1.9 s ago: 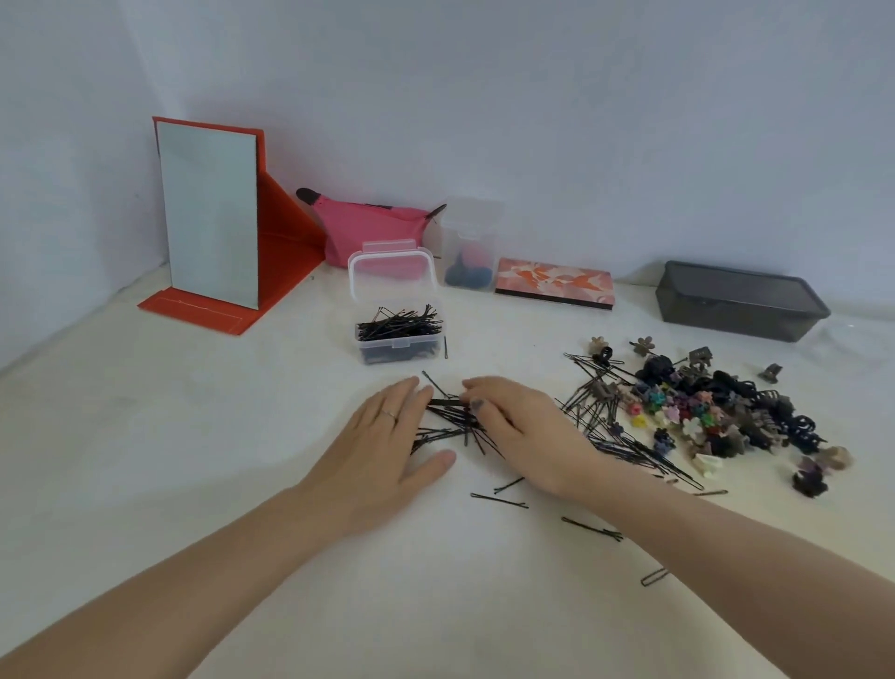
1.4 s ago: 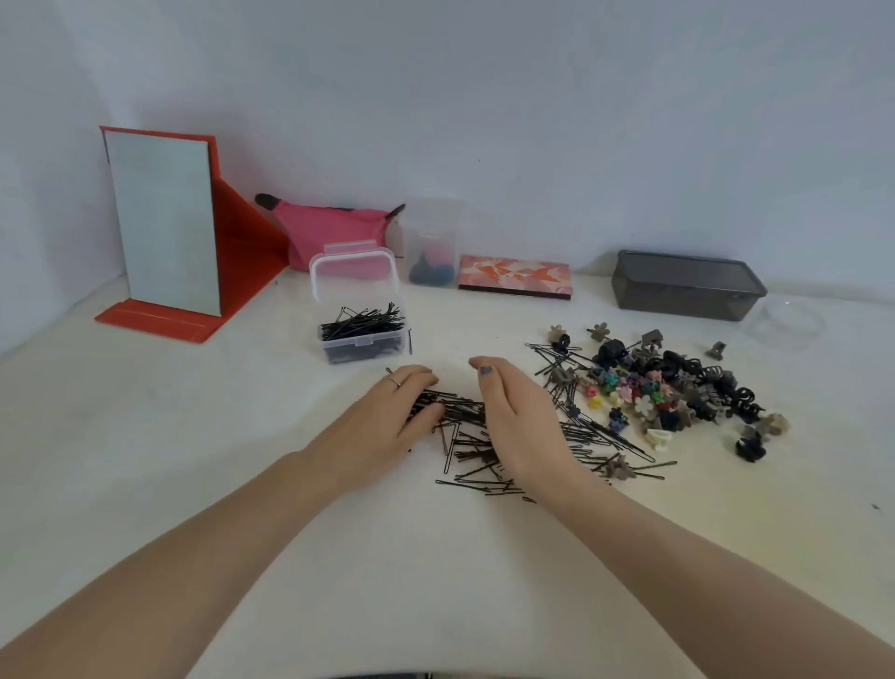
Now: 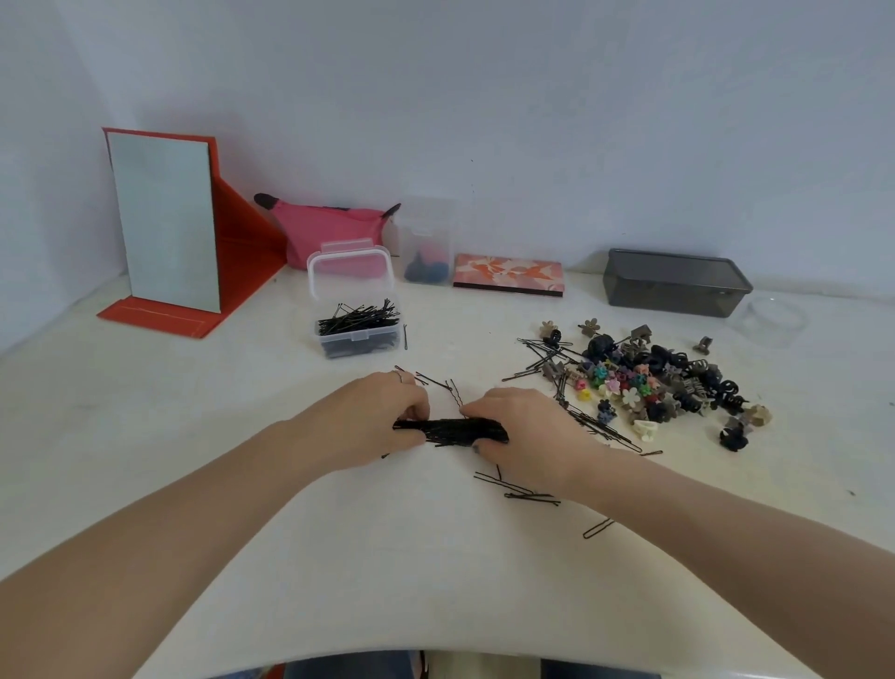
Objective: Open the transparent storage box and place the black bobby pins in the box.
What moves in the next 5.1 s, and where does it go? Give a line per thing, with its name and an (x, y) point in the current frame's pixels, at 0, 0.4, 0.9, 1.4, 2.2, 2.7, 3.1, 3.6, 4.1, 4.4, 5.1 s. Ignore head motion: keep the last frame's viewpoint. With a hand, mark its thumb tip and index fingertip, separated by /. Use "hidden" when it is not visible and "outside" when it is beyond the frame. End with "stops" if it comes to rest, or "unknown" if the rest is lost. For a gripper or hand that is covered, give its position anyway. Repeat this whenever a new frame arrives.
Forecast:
bunch of black bobby pins: (475, 431) (464, 431) (470, 408) (381, 286) hidden hidden hidden hidden hidden hidden hidden
bunch of black bobby pins: (422, 430) (426, 432) (401, 422) (389, 425) (365, 287) hidden hidden hidden hidden hidden hidden
bunch of black bobby pins: hidden hidden (483, 420) (483, 420) (483, 420) (483, 420) (483, 420) (483, 420) (465, 452) (464, 451) (479, 455)
bunch of black bobby pins: hidden hidden hidden hidden (333, 408) (333, 408) (333, 408) (333, 408) (385, 408) (415, 407) (439, 411)
left hand: (421, 430)/(422, 423) (412, 437)/(410, 431) (385, 423)/(373, 419) (372, 420)/(356, 414) (361, 286)/(339, 289) (332, 291)/(324, 277) (338, 296)/(328, 286) (357, 399)/(317, 347) (435, 445)/(412, 369) (444, 440)/(422, 358) (466, 444)/(439, 371)
right hand: (478, 437)/(463, 425) (476, 421)/(461, 423) (485, 402)/(471, 406) (404, 287)/(399, 294) (409, 263)/(393, 265) (412, 286)/(407, 310) (380, 286)/(385, 284) (433, 345)/(441, 319) (481, 371)/(473, 361) (483, 373)/(474, 350) (477, 383)/(473, 382)

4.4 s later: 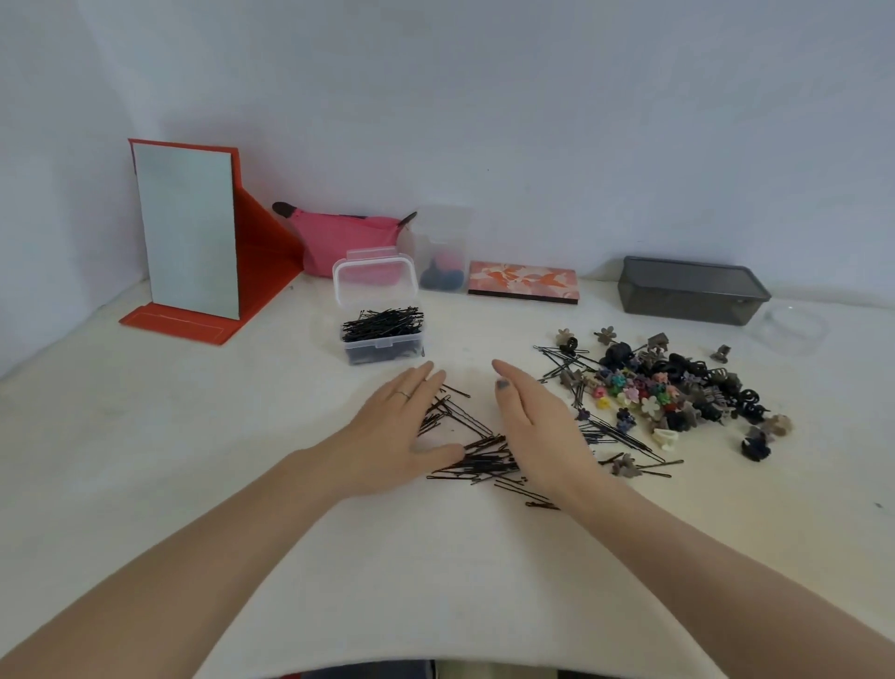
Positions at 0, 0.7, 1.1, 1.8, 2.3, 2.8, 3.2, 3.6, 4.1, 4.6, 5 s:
bunch of black bobby pins: (487, 459) (500, 463) (501, 462) (501, 461) (501, 457) (456, 323) (357, 313) hidden hidden hidden hidden
bunch of black bobby pins: (435, 414) (459, 418) (432, 421) (446, 427) (449, 420) (405, 406) (390, 369) (392, 294) hidden hidden hidden
left hand: (464, 448)/(441, 365) (487, 452)/(457, 378) (443, 462)/(426, 392) (417, 432)/(404, 426) (420, 423)/(410, 417) (394, 407)/(389, 412) (376, 370)/(376, 375) (381, 296)/(379, 299) (349, 300)/(350, 284) (309, 327)/(320, 301) (346, 298)/(338, 309)
right hand: (504, 380)/(494, 357) (497, 391)/(491, 390) (479, 487)/(475, 404) (518, 452)/(496, 439) (526, 449)/(509, 443) (473, 329)/(458, 328) (379, 305)/(363, 312) (440, 264)/(420, 273) (419, 286)/(414, 312) (399, 310)/(404, 297) (400, 323)/(399, 300)

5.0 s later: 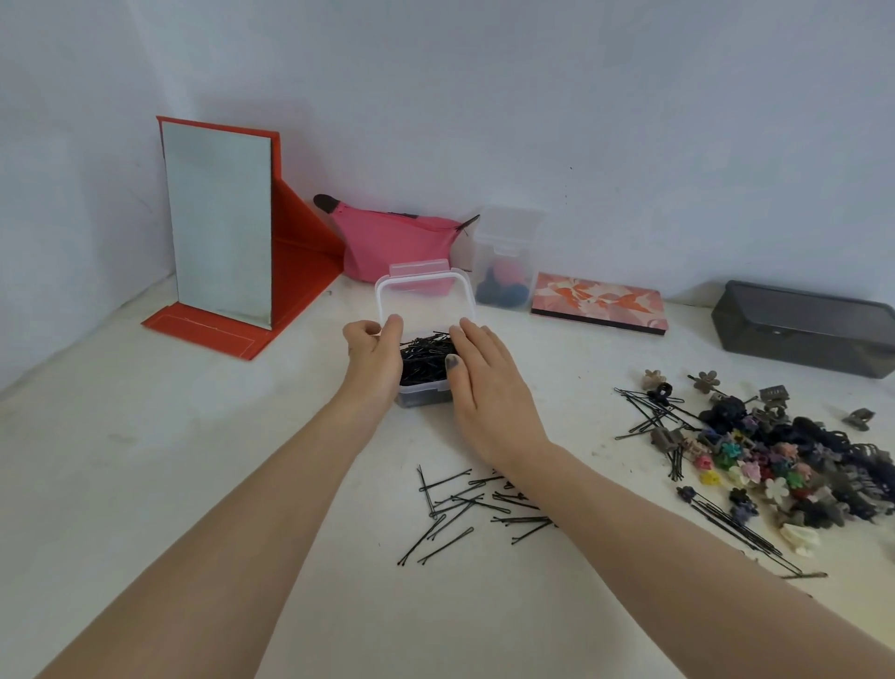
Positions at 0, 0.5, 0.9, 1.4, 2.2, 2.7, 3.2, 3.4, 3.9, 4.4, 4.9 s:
bunch of black bobby pins: (475, 501) (475, 501) (475, 501) (475, 501) (475, 501) (475, 501) (548, 481) (545, 477) (577, 493) (567, 509) (562, 513)
left hand: (395, 318)/(384, 328) (383, 338)/(398, 339) (396, 328)/(385, 319) (439, 366)/(403, 322) (394, 372)/(383, 358) (538, 555)/(487, 436) (591, 521)/(549, 416) (569, 496)/(549, 424) (609, 546)/(592, 446) (591, 535)/(594, 489) (581, 548)/(577, 471)
right hand: (459, 357)/(458, 326) (485, 336)/(476, 313) (477, 331)/(469, 318) (500, 370)/(496, 339) (498, 410)/(496, 393) (569, 456)/(568, 424) (615, 408)/(605, 414) (587, 437)/(570, 417) (634, 500)/(603, 446) (635, 472)/(621, 433) (675, 566)/(648, 511)

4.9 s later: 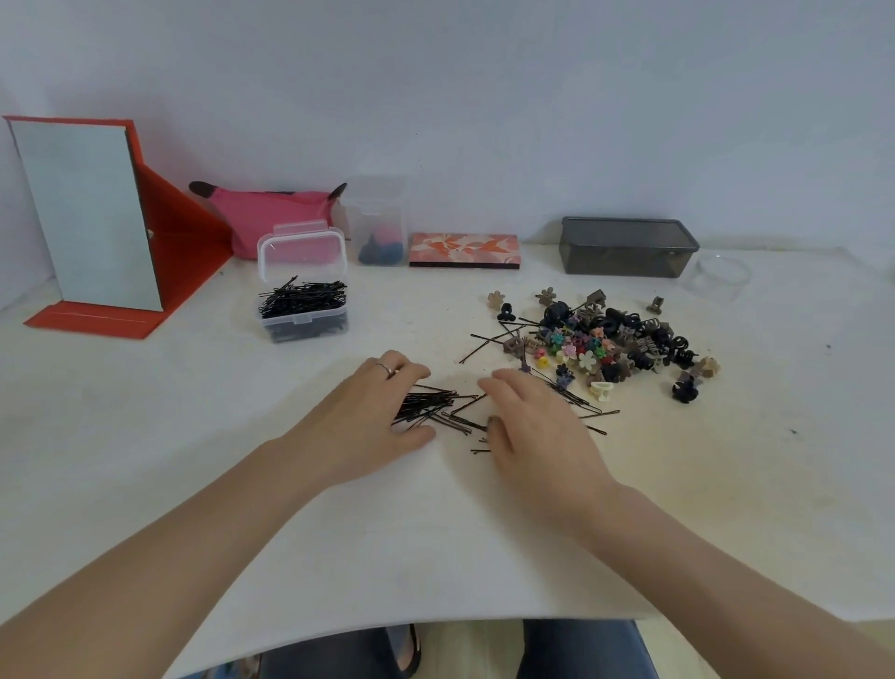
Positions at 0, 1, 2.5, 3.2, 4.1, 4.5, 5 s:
bunch of black bobby pins: (478, 426) (514, 430) (469, 425) (444, 376) (329, 281) hidden hidden
bunch of black bobby pins: (427, 406) (475, 407) (430, 423) (421, 416) (296, 287) hidden hidden
left hand: (437, 423)/(434, 371) (497, 422)/(476, 392) (429, 422)/(414, 413) (387, 417)/(390, 408) (274, 279)/(270, 275) (286, 270)/(290, 265) (250, 276)/(259, 277)
right hand: (503, 419)/(486, 387) (528, 423)/(526, 380) (493, 417)/(477, 416) (466, 374)/(454, 376) (320, 243)/(304, 249) (364, 256)/(370, 282) (331, 243)/(326, 236)

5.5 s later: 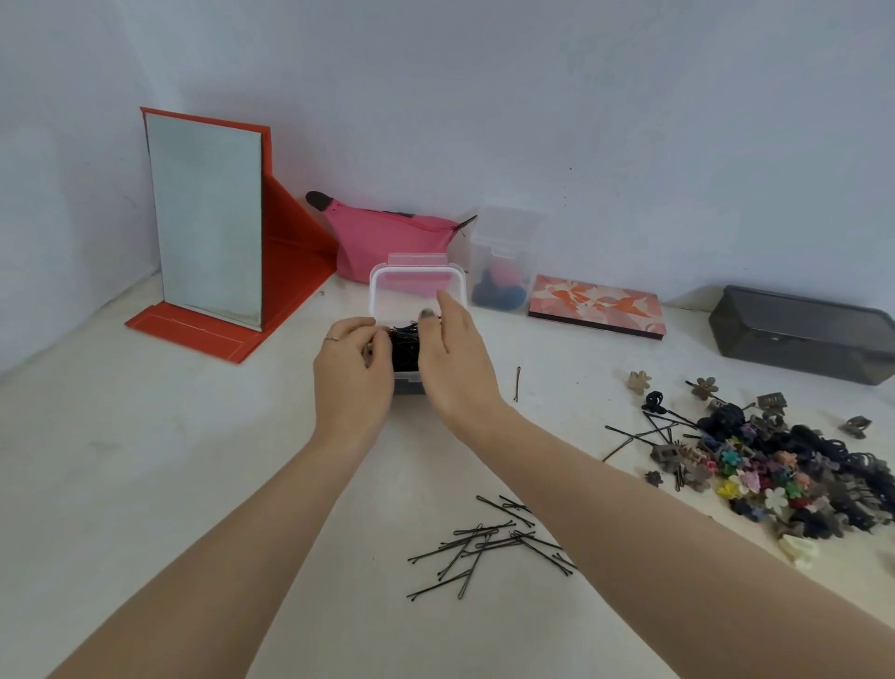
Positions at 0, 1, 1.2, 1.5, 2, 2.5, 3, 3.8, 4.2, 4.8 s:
transparent storage box with hinged lid: (406, 358) (433, 355) (435, 357) (448, 361) stops
bunch of black bobby pins: (489, 542) (489, 542) (489, 542) (489, 542) (489, 542) (561, 537) (599, 557) stops
left hand: (372, 331)/(384, 331) (414, 326)/(425, 306) (426, 333)/(438, 318) (440, 350)/(446, 322) (527, 508)/(508, 430) (599, 565)/(568, 435) (656, 494)/(644, 423) (698, 486)/(684, 421) (704, 477)/(697, 415) (699, 467)/(691, 454)
right hand: (429, 312)/(423, 305) (471, 309)/(451, 307) (458, 327)/(441, 313) (468, 336)/(464, 305) (538, 423)/(522, 391) (605, 451)/(592, 405) (688, 450)/(658, 426) (736, 482)/(718, 465) (743, 484)/(729, 472) (746, 471)/(745, 474)

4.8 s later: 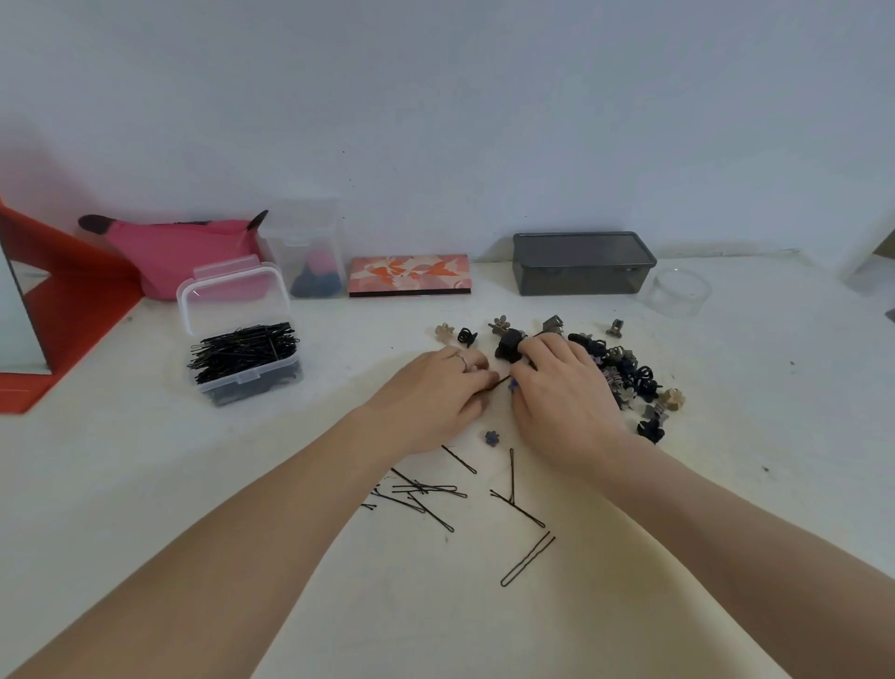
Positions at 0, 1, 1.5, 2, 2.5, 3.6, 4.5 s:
bunch of black bobby pins: (408, 493) (408, 493) (408, 493) (408, 493) (408, 493) (437, 466) (426, 465)
small black claw clip: (467, 337) (467, 337) (467, 337) (464, 332) (419, 317) (419, 327) (419, 327)
left hand: (483, 392)/(490, 384) (477, 383)/(476, 376) (439, 344)/(440, 330) (458, 356)/(476, 340) (417, 344)/(425, 317) (432, 458)/(433, 396) (420, 476)/(427, 413)
right hand: (525, 385)/(529, 388) (541, 315)/(536, 302) (493, 309)/(483, 300) (472, 307)/(463, 307) (446, 346)/(433, 344) (461, 483)/(462, 433) (450, 460)/(443, 448)

